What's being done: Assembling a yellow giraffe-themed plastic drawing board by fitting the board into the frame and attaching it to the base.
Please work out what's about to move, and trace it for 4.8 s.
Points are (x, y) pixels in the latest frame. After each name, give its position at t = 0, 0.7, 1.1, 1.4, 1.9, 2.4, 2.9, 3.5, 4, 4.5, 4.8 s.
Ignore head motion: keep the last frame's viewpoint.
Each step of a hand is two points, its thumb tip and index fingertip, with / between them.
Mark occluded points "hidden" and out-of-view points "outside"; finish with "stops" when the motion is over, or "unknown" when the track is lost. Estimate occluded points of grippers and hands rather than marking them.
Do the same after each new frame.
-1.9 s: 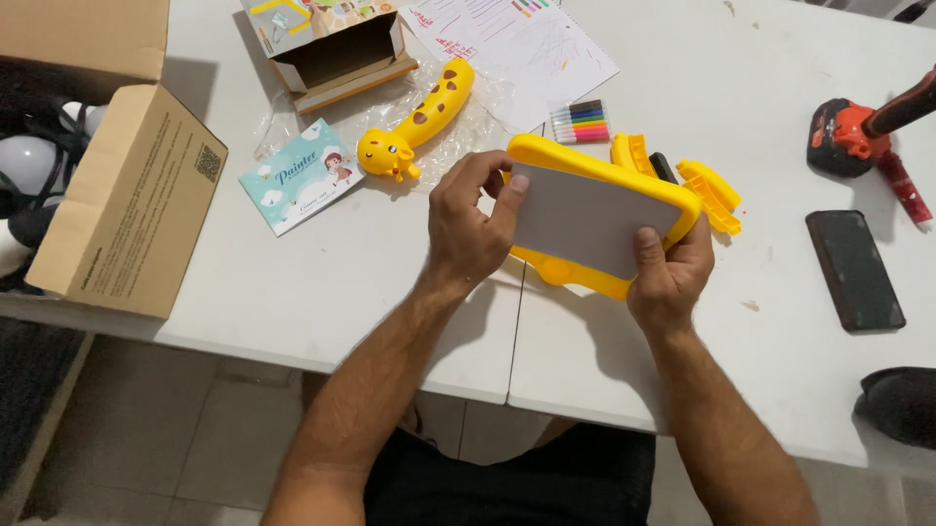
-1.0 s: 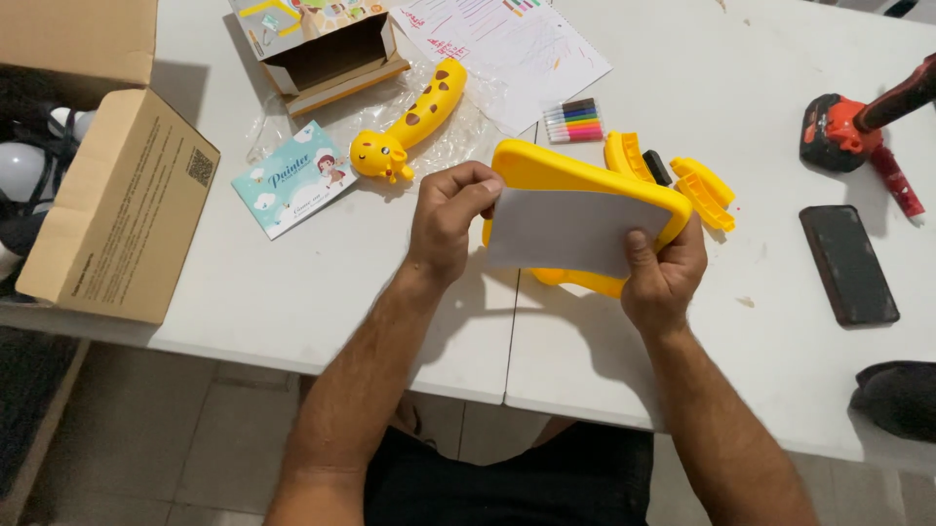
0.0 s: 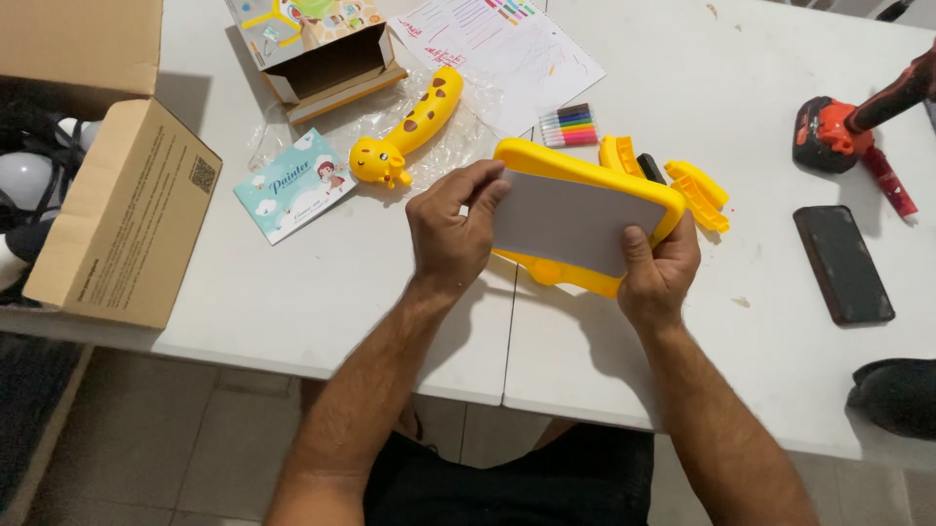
white drawing board sheet: (573, 222) (576, 218) (576, 219) (580, 218) (583, 216) (576, 217) (581, 215) (590, 207) (594, 203) (592, 199) (584, 197)
left hand: (504, 178)/(500, 164) (507, 175)/(503, 170) (504, 176)/(506, 169) (511, 180)/(510, 163) (516, 179)/(515, 157) (518, 174)/(515, 148) (515, 174)/(502, 142) (508, 195)/(513, 145) (490, 233)/(515, 150) (509, 228)/(521, 151) (499, 210)/(503, 141)
right hand: (634, 218)/(637, 196) (638, 226)/(642, 213) (639, 231)/(641, 216) (633, 221)/(639, 204) (641, 227)/(645, 214) (629, 228)/(630, 218) (636, 223)/(636, 206) (652, 213)/(652, 193) (661, 209)/(658, 188) (658, 205)/(660, 183) (641, 211)/(647, 183)

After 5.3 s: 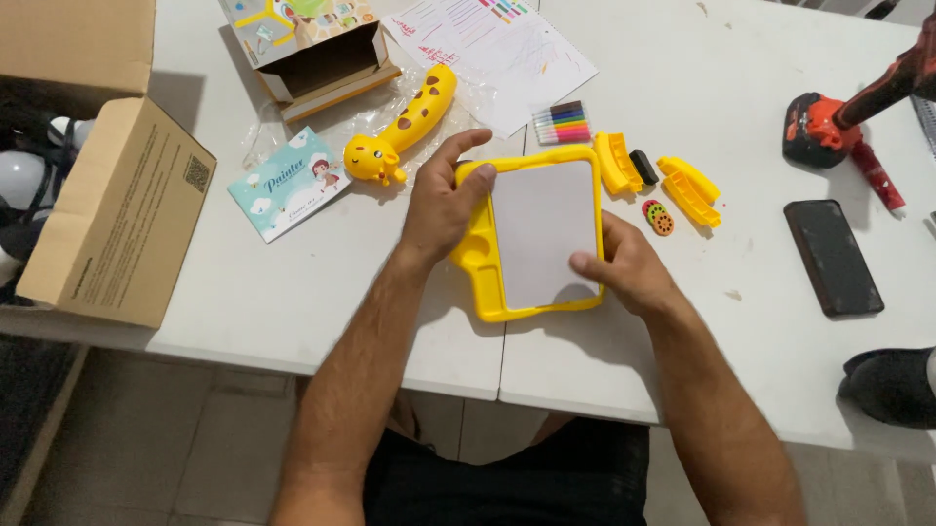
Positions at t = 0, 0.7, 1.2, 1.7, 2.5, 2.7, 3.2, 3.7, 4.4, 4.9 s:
yellow plastic drawing board frame: (532, 234) (558, 271) (589, 236) (585, 233) (578, 234) stops
white drawing board sheet: (546, 234) (570, 276) (589, 250) (585, 250) (578, 248) stops
left hand: (484, 168)/(483, 135) (522, 198)/(529, 158) (560, 226)/(563, 185) (560, 229)/(566, 195) (574, 275)/(553, 270) (576, 284)/(560, 276) (573, 280)/(557, 271) (574, 281)/(558, 271) (566, 274)/(554, 270) (569, 272)/(559, 269)
right hand: (566, 258)/(565, 230) (628, 227)/(614, 216) (663, 245)/(662, 233) (647, 255)/(651, 243) (634, 262)/(635, 263) (633, 264)/(634, 263) (629, 268)/(631, 266) (625, 267)/(629, 265) stops

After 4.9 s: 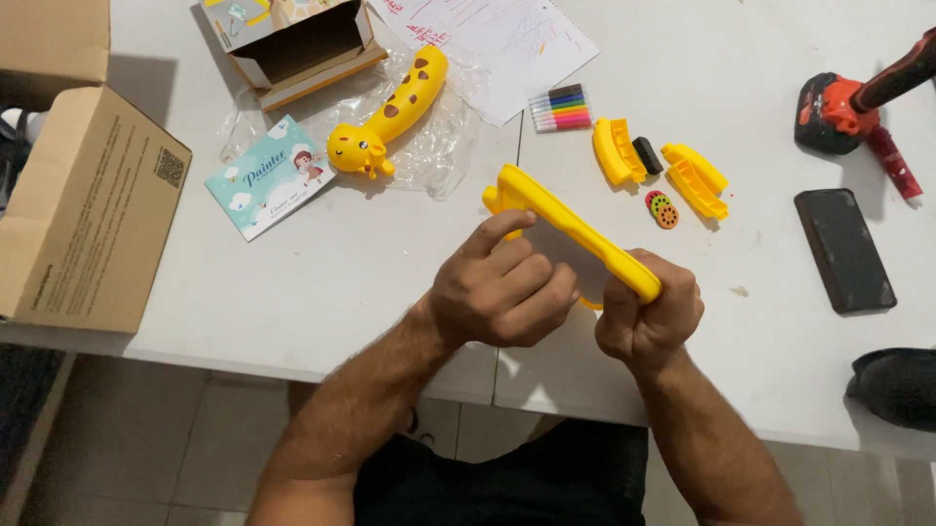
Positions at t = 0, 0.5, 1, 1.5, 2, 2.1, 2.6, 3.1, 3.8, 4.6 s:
yellow plastic drawing board frame: (570, 240) (582, 235) (599, 241) (600, 244) (589, 243) (586, 243) (581, 238) (589, 237) (606, 194) (571, 155)
white drawing board sheet: (572, 257) (583, 254) (604, 281) (605, 281) (585, 269) (581, 269) (574, 254) (585, 256) (613, 210) (572, 175)
left hand: (569, 282)/(557, 278) (583, 275)/(565, 274) (594, 261)/(599, 254) (593, 260)/(601, 249) (551, 235)/(531, 227) (539, 225)/(530, 227) (522, 210)/(501, 200) (537, 206)/(525, 217) (535, 225)/(517, 160) (505, 191)/(495, 133)
right hand: (625, 271)/(631, 273) (638, 264)/(637, 266) (638, 267)/(637, 262) (637, 268)/(637, 265) (638, 267)/(635, 261) (635, 265)/(636, 258) (637, 264)/(636, 259) (636, 261)/(635, 259) (705, 190)/(699, 173) (634, 192)/(628, 184)

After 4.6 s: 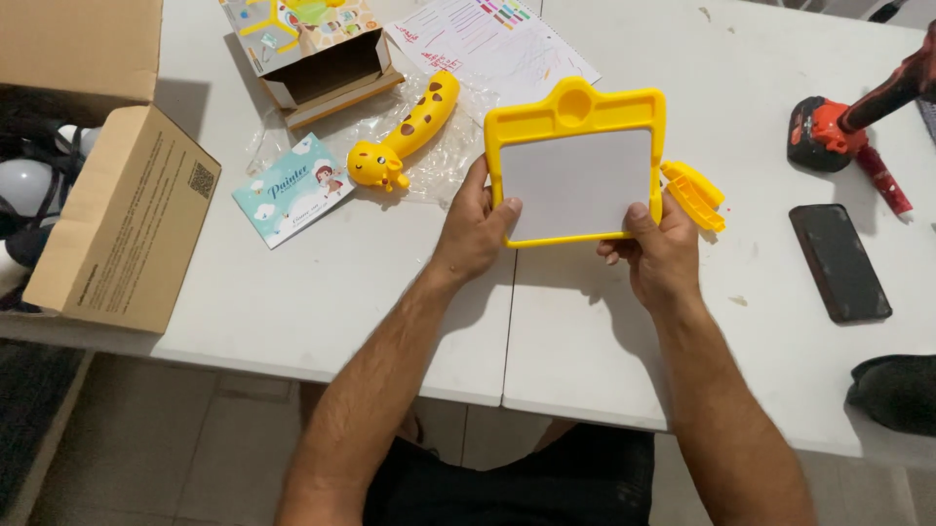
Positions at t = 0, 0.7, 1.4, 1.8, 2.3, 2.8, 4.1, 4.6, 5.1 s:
yellow plastic drawing board frame: (575, 167) (555, 218) (537, 283) (536, 281) (539, 284) (540, 281) (513, 260) (532, 281) (536, 291)
white drawing board sheet: (576, 186) (552, 230) (536, 291) (536, 291) (538, 294) (539, 292) hidden hidden (528, 289)
curved yellow plastic leg: (638, 167) (638, 167) (638, 167) (656, 159) (672, 200) (658, 219) (661, 233) (677, 214) (672, 218)
left hand: (514, 199)/(505, 147) (491, 185)/(498, 190) (496, 246)/(472, 213) (544, 243)/(537, 205) (563, 244)/(550, 211) (546, 221)/(539, 208) (546, 208)/(583, 222) (576, 238)/(600, 248) (555, 258)/(593, 246)
right hand: (635, 201)/(629, 195) (614, 214)/(608, 224) (657, 208)/(655, 188) (649, 192)/(655, 181) (693, 198)/(708, 227) (630, 222)/(650, 219) (629, 240)/(652, 210) (659, 213)/(667, 201) (654, 210)/(652, 210)

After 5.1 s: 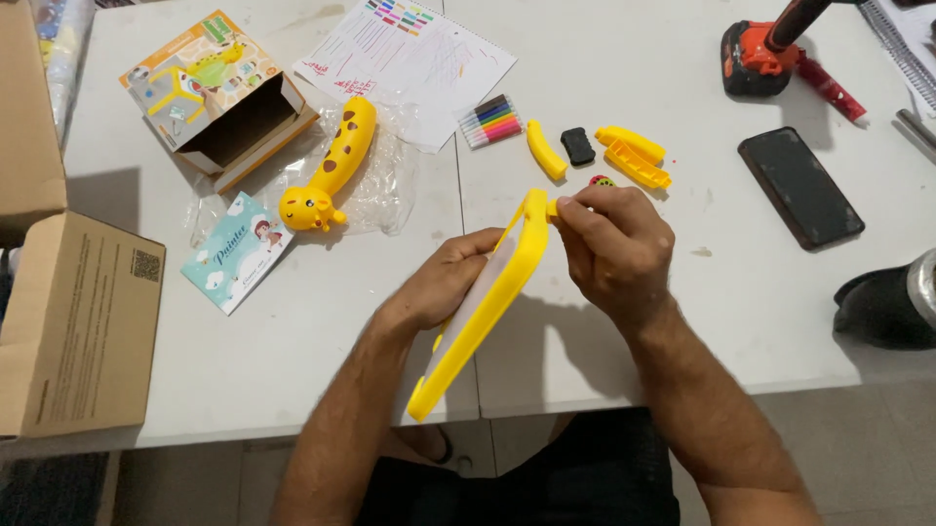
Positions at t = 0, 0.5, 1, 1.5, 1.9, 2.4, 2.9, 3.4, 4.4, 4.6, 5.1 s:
yellow plastic drawing board frame: (480, 302) (478, 308) (469, 336) (400, 292) (395, 268) (406, 276) (415, 266) (412, 270) (365, 263) (378, 258) (366, 262)
white drawing board sheet: (471, 302) (468, 308) (457, 343) hidden hidden hidden hidden hidden hidden hidden hidden
curved yellow plastic leg: (562, 212) (557, 218) (549, 241) (434, 156) (379, 131) (389, 137) (383, 134) (398, 141) (349, 113) (382, 103) (342, 125)
curved yellow plastic leg: (636, 165) (636, 165) (636, 165) (622, 150) (513, 177) (365, 247) (357, 271) (380, 260) (377, 257) (384, 263) (377, 248)
left hand: (490, 265)/(527, 243) (498, 266)/(532, 258) (490, 236)/(488, 285) (366, 190)/(424, 228) (331, 187)/(388, 207) (340, 189)/(398, 209) (337, 189)/(391, 203) (339, 193)/(392, 213) (331, 308)/(320, 168) (377, 306)/(340, 169) (361, 286)/(337, 194)
right hand: (558, 201)/(555, 201) (546, 214)/(549, 203) (513, 285)/(522, 216) (624, 172)/(628, 154) (511, 205)/(519, 115) (381, 258)/(374, 218) (382, 289)/(366, 254) (398, 272)/(377, 236) (397, 265)/(374, 238) (408, 272)/(387, 248) (397, 250)/(371, 234)

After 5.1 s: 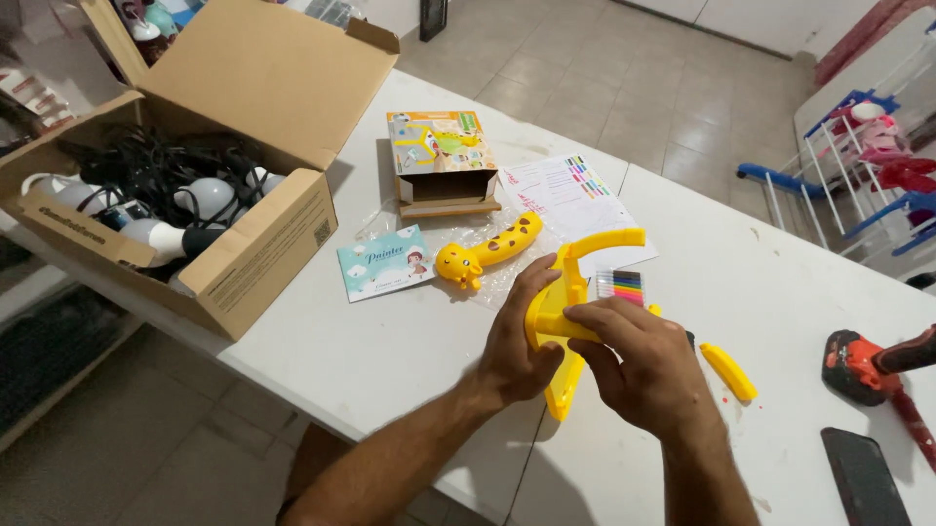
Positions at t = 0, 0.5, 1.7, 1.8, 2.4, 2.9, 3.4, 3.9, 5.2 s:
yellow plastic drawing board frame: (559, 330) (561, 328) (618, 251) (591, 264) (571, 278) (582, 283) (579, 284) (581, 286) (599, 280)
curved yellow plastic leg: (605, 240) (606, 245) (726, 219) (692, 223) (657, 273) (654, 285) (656, 290) (635, 284) (644, 376)
curved yellow plastic leg: (567, 326) (519, 269) (633, 149) (593, 162) (610, 192) (629, 206) (621, 209) (627, 211) (703, 278)
curved yellow plastic leg: (654, 310) (654, 310) (689, 284) (665, 286) (597, 306) (582, 310) (574, 308) (574, 320) (598, 194)
left hand: (558, 344)/(558, 275) (518, 291)/(519, 263) (568, 310)/(578, 259) (570, 309)/(570, 260) (562, 295)/(547, 247) (584, 323)/(564, 263) (581, 323)/(566, 263) (591, 329)/(575, 265) (539, 280)/(545, 251)
right hand: (577, 335)/(570, 314) (723, 327)/(729, 324) (662, 270)/(669, 276) (634, 277)/(643, 279) (587, 314)/(590, 283) (582, 317)/(585, 299) (576, 322)/(576, 296) (576, 335)/(574, 313) (672, 285)/(663, 288)

